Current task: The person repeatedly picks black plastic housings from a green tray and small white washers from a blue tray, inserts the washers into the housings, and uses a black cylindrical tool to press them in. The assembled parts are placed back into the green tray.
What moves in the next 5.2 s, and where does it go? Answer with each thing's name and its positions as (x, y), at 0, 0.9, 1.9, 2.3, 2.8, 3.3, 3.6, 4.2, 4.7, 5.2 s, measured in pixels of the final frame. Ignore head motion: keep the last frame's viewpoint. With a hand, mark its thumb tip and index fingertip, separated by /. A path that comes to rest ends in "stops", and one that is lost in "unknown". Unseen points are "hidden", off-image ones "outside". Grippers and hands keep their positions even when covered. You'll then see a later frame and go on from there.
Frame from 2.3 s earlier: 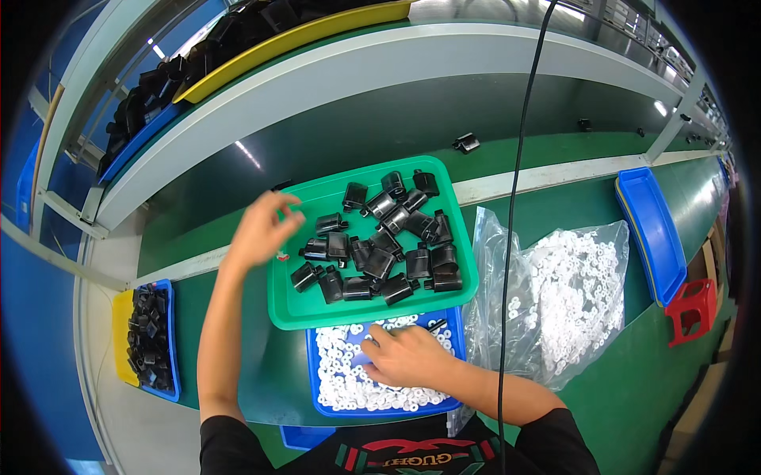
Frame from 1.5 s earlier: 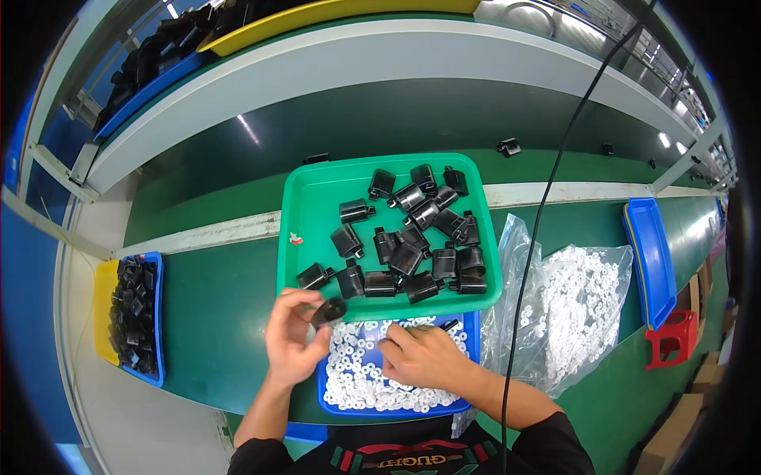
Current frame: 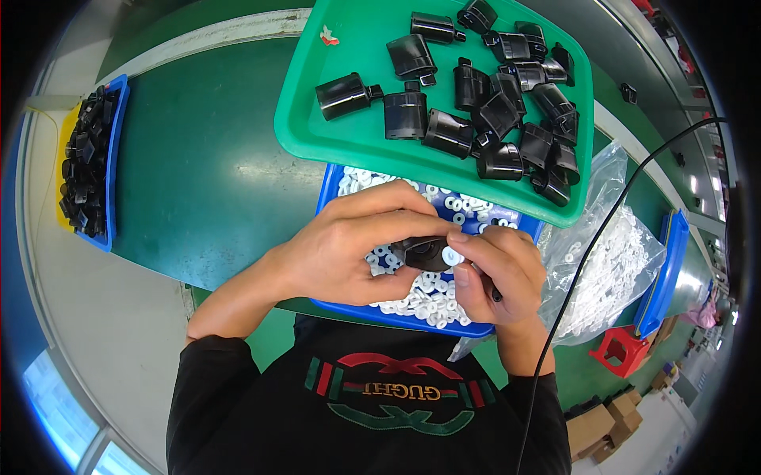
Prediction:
black plastic housing: (424, 253) (427, 253) (403, 300) (390, 271) (408, 255) (413, 259) (421, 258) (412, 248) (381, 233) (391, 253)
black cylindrical pressing tool: (491, 289) (496, 293) (498, 223) (493, 222) (450, 278) hidden hidden hidden (500, 308) hidden
small white washer: (453, 254) (454, 238) hidden hidden hidden hidden hidden hidden hidden hidden
left hand: (401, 271)/(449, 231) (399, 263)/(447, 228) (412, 328)/(420, 278) (404, 306)/(409, 244) (429, 283)/(435, 254) (428, 292)/(434, 256) (433, 296)/(439, 256) (437, 284)/(429, 246) (405, 262)/(414, 227) (405, 285)/(417, 231)
right hand: (453, 259)/(450, 233) (451, 248)/(452, 239) (426, 285)/(428, 264) (510, 235)/(504, 235) (515, 358)/(527, 379) (451, 336)/(466, 355) (452, 350)/(472, 361) (410, 333)/(442, 334) (568, 419)/(575, 414) (449, 377)/(479, 364)

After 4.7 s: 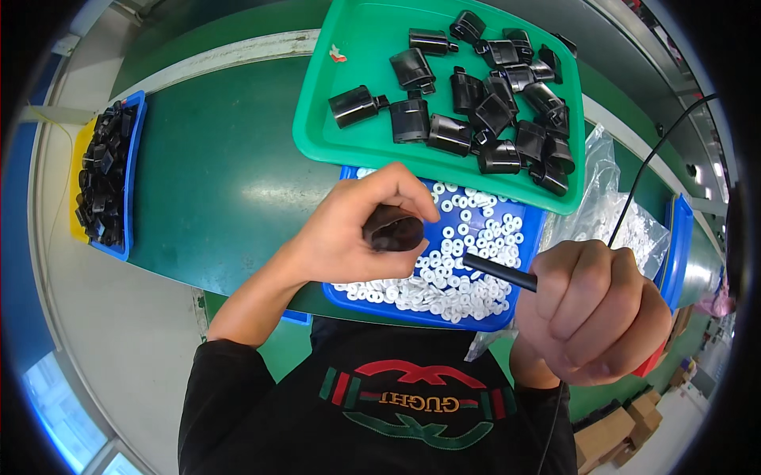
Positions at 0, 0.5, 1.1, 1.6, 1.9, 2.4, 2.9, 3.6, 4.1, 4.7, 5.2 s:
black plastic housing: (392, 229) (402, 250) (416, 261) (379, 236) (355, 235) hidden hidden hidden hidden hidden hidden
black plastic housing: (353, 106) (353, 106) (353, 106) (353, 106) (353, 106) (353, 106) (353, 106) (360, 124) (363, 111) hidden hidden
black cylindrical pressing tool: (504, 273) hidden hidden (502, 276) (499, 239) (496, 214) (480, 206) (488, 209) (489, 210) (487, 227) (483, 247)
left hand: (416, 254)/(422, 218) (417, 276)/(425, 220) (419, 289)/(425, 232) (384, 282)/(396, 189) (335, 298)/(372, 178) (279, 9)/outside outside (364, 144)/(367, 109) (364, 138)/(368, 102) (449, 403)/(472, 387) (474, 413)/(479, 400)
right hand: (584, 370)/(592, 374) (462, 329)/(491, 327) (434, 340)/(468, 339) (601, 381)/(609, 371) (468, 233)/(457, 234) (412, 230)/(407, 196) (409, 232)/(402, 214) (415, 239)/(420, 232) (419, 238)/(429, 233) (446, 311)/(450, 310) (395, 313)/(390, 298)

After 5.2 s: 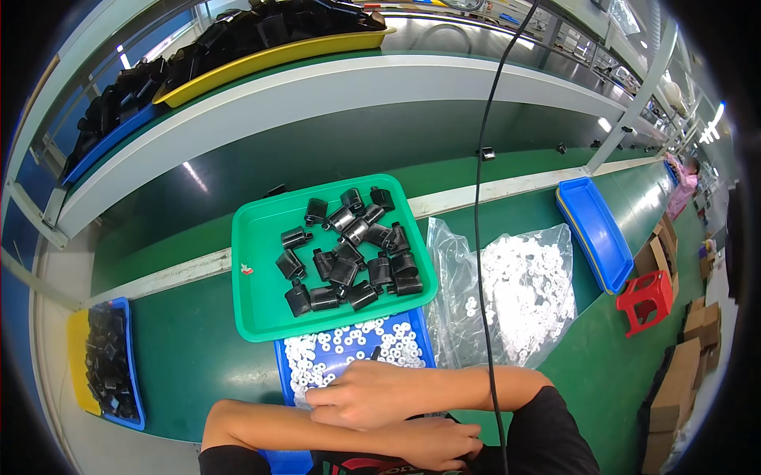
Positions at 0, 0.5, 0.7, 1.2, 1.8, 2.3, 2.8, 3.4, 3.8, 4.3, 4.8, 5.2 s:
black plastic housing: hidden hidden hidden hidden hidden hidden hidden hidden hidden (315, 351) (283, 352) (328, 361)
black cylindrical pressing tool: (375, 354) (354, 364) (340, 368) (359, 366) (334, 366) (323, 361) (317, 366) (338, 360) (345, 352) (394, 310) (401, 340) (385, 341)
small white washer: hidden hidden hidden hidden hidden hidden (278, 438) (306, 396) (326, 362) (354, 317) (352, 354) (351, 361)
left hand: (461, 466)/(463, 456) (458, 462)/(461, 450) (459, 465)/(465, 452) (445, 460)/(452, 446) (447, 459)/(452, 446) (474, 451)/(476, 437) (426, 445)/(429, 431) (419, 450)/(422, 437) (426, 454)/(429, 442) (332, 381)/(320, 336) (279, 388)/(276, 336) (318, 377)/(321, 339)
right hand: (336, 416)/(326, 407) (315, 435)/(324, 424) (306, 434)/(315, 426) (326, 435)/(328, 425) (302, 437)/(307, 428) (321, 426)/(296, 425) (310, 442)/(295, 435) (345, 436)/(319, 428) (338, 422)/(314, 426) (358, 325)/(352, 315) (357, 360)/(349, 348) (353, 370)/(339, 353)

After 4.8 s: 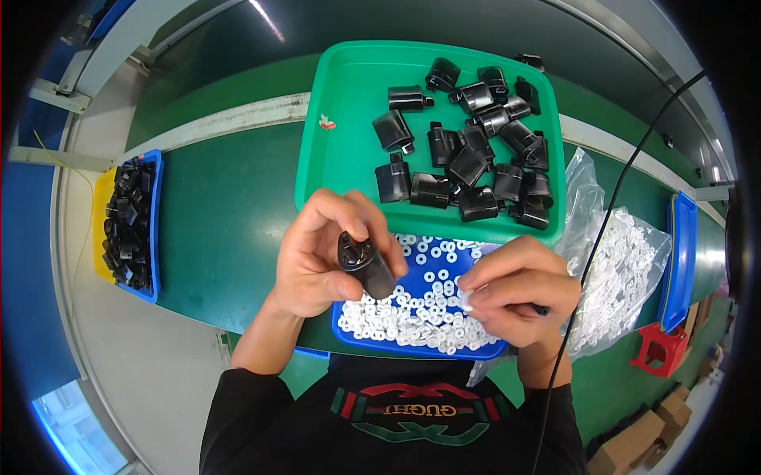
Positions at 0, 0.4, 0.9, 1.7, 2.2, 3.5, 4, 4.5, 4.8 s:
black plastic housing: (366, 266) (415, 284) (417, 296) (408, 321) (501, 333) (429, 285) (398, 290) (394, 295) (399, 296)
black cylindrical pressing tool: (539, 309) (513, 296) (501, 322) (494, 353) (507, 291) (482, 321) (473, 305) hidden hidden
small white washer: (465, 299) (456, 304) (432, 318) hidden hidden hidden hidden hidden hidden
left hand: (348, 327)/(362, 239) (397, 305)/(421, 256) (408, 319)/(383, 270) (375, 331)/(391, 258) (424, 300)/(433, 281) (416, 299)/(440, 252) (429, 310)/(423, 288) (417, 297)/(415, 278) (420, 302)/(418, 282)
right hand: (465, 306)/(470, 292) (449, 313)/(448, 290) (433, 326)/(434, 303) (439, 347)/(441, 326) (475, 253)/(477, 248) (424, 310)/(442, 262) (530, 391)/(546, 396) (392, 358)/(436, 362) (394, 371)/(437, 366)

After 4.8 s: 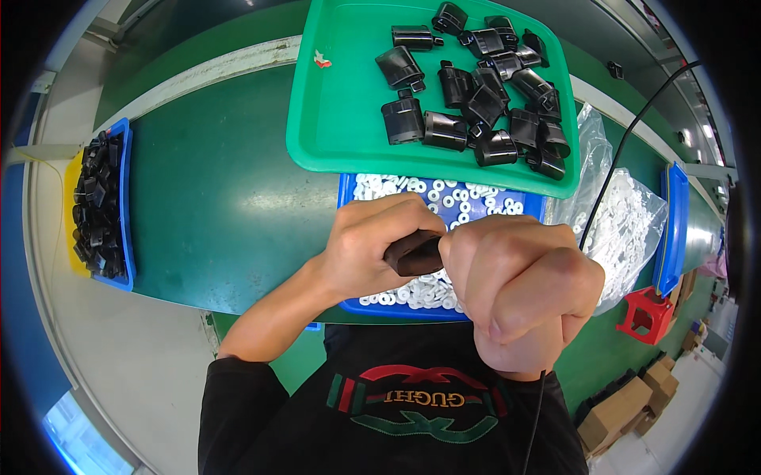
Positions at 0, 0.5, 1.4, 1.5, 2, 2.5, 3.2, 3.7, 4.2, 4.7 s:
black plastic housing: (415, 253) (393, 235) outside outside outside stops
black plastic housing: (400, 67) (400, 67) (400, 67) (400, 67) (400, 67) (384, 69) (441, 219) (445, 227) (440, 230) (444, 236)
black cylindrical pressing tool: hidden hidden (517, 205) (513, 203) (508, 203) (517, 209) (542, 278) (517, 269) (504, 268) (507, 273)
small white washer: hidden hidden hidden hidden hidden hidden (469, 240) (456, 239) (445, 238) (445, 233)
left hand: (438, 258)/(440, 234) (425, 231)/(427, 213) (254, 6)/(239, 8) (277, 9)/(254, 5) outside (393, 96)/(391, 38) (423, 241)/(451, 167) (428, 244)/(455, 180) (402, 242)/(397, 158) (387, 202)/(411, 175)
right hand: (460, 343)/(497, 330) (423, 291)/(465, 312) (448, 242)/(459, 240) (442, 243)/(454, 238) (447, 235)/(451, 229) (449, 245)/(453, 236) (457, 254)/(467, 237) (443, 255)/(454, 226) (452, 256)/(458, 211) (456, 251)/(460, 212)

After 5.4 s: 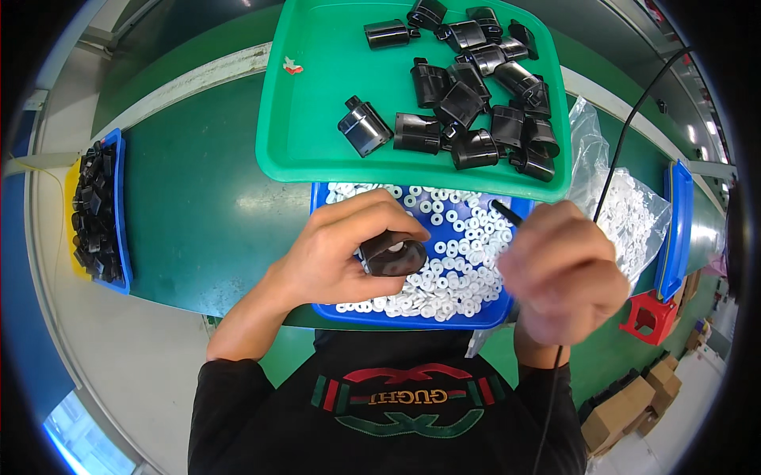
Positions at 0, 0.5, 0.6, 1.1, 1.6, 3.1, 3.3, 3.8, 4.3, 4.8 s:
black plastic housing: (392, 254) (401, 261) (403, 264) (388, 259) (388, 259) (223, 124) (201, 53) (270, 10) hidden hidden
black cylindrical pressing tool: (508, 214) hidden hidden hidden hidden (506, 217) (488, 216) (472, 209) (482, 210) (485, 211)
left hand: (402, 264)/(415, 236) (412, 289)/(417, 242) (417, 291)/(416, 244) (424, 283)/(413, 239) (402, 281)/(418, 238) (211, 136)/(240, 107) (212, 46)/(201, 47) (269, 10)/outside (358, 148)/(357, 110) (353, 160)/(345, 113)
right hand: (525, 291)/(526, 293) (449, 366)/(494, 352) (439, 365)/(487, 349) (399, 347)/(450, 342) (419, 376)/(470, 349) (409, 235)/(409, 207) (389, 242)/(388, 204) (399, 240)/(398, 226) (407, 241)/(401, 223) (412, 241)/(414, 228)

